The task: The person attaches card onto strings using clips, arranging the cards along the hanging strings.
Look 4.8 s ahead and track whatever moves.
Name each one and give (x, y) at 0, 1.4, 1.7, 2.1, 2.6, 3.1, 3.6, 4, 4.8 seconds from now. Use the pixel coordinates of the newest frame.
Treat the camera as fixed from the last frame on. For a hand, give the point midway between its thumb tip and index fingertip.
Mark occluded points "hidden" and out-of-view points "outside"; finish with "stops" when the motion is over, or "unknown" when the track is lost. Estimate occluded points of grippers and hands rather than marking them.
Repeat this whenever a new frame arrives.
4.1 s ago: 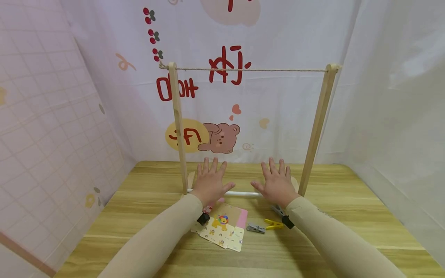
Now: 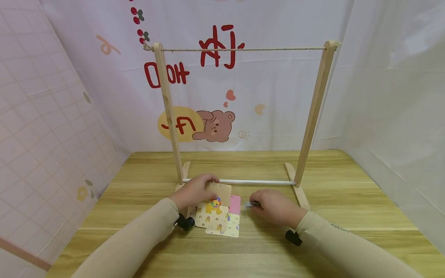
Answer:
tan and yellow lion card: (213, 206) (215, 187) (214, 180) (214, 171) (212, 158) (210, 148) (206, 137) (204, 127) (200, 112)
gray clothespin: (251, 205) (251, 186) (251, 180) (252, 174) (248, 164) (243, 152) (239, 141) (235, 128) (230, 109)
left hand: (219, 191) (217, 174) (216, 169) (214, 161) (210, 150) (207, 142) (203, 131) (200, 119) (197, 103)
right hand: (253, 210) (248, 188) (248, 183) (250, 177) (248, 167) (245, 153) (242, 143) (239, 130) (235, 110)

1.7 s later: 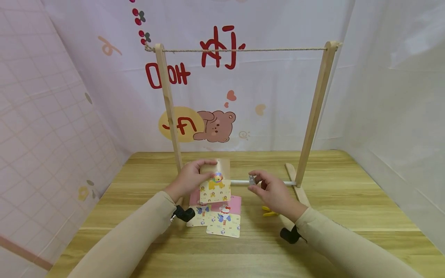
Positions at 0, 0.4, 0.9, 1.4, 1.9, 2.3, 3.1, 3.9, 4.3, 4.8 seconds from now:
tan and yellow lion card: (215, 181) (215, 171) (212, 158) (211, 148) (207, 137) (205, 127) (201, 112) (198, 98) (196, 93) (196, 87)
gray clothespin: (252, 180) (253, 174) (249, 164) (244, 152) (239, 141) (236, 128) (231, 109) (227, 89) (222, 79) (220, 66)
left hand: (217, 169) (215, 161) (211, 150) (208, 142) (204, 131) (201, 119) (198, 103) (194, 90) (193, 83) (191, 78)
right hand: (249, 183) (251, 177) (249, 167) (246, 153) (242, 143) (240, 130) (236, 111) (232, 90) (228, 80) (224, 65)

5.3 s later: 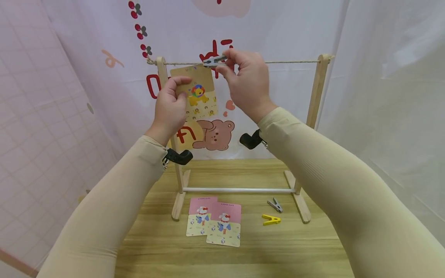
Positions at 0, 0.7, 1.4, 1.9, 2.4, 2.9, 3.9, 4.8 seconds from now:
gray clothespin: (214, 61) (206, 57) (205, 58) (204, 59) (204, 60) (204, 59) (203, 62) (201, 63)
right hand: (218, 61) (209, 53) (208, 52) (207, 54) (207, 54) (207, 55) (207, 55) (205, 50)

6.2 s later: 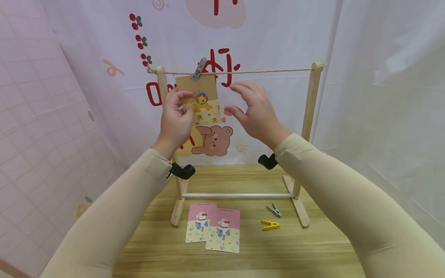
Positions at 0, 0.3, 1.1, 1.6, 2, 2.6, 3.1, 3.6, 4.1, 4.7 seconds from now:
left hand: (193, 101) (194, 110) (203, 140) (207, 152) (212, 166) (217, 186) (221, 201) (220, 211) (219, 218) (218, 223)
right hand: (228, 97) (233, 107) (246, 135) (252, 150) (257, 163) (261, 184) (263, 199) (264, 212) (266, 218) (265, 224)

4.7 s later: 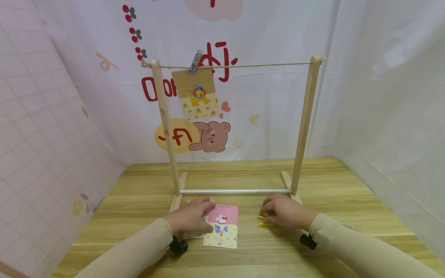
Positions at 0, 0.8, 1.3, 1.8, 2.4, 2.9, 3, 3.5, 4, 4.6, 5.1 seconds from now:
pink and yellow Hello Kitty card: (220, 225) (221, 225) (220, 221) (220, 222) (219, 222) (219, 221) (218, 221) (219, 219) (220, 213) (222, 205) (224, 194)
yellow clothespin: (263, 221) (263, 219) (264, 218) (264, 216) (264, 208) (262, 202) (262, 200) (260, 193) (260, 190) (261, 187) (261, 185)
left hand: (215, 220) (214, 217) (214, 214) (215, 217) (215, 216) (214, 214) (214, 214) (214, 212) (215, 203) (218, 199) (219, 188)
right hand: (263, 220) (261, 221) (260, 222) (261, 221) (259, 211) (258, 205) (258, 205) (258, 198) (259, 195) (259, 192) (260, 188)

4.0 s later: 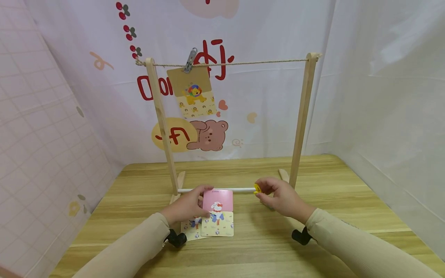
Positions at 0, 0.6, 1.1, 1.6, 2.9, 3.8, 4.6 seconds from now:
pink and yellow Hello Kitty card: (218, 212) (219, 205) (222, 193) (223, 182) (226, 156) (226, 141) (226, 129)
yellow clothespin: (257, 188) (258, 186) (258, 184) (258, 181) (257, 160) (252, 141) (250, 124)
left hand: (213, 203) (216, 198) (217, 187) (217, 176) (221, 151) (221, 135) (220, 122)
right hand: (257, 193) (257, 191) (258, 187) (258, 184) (258, 159) (255, 140) (254, 122)

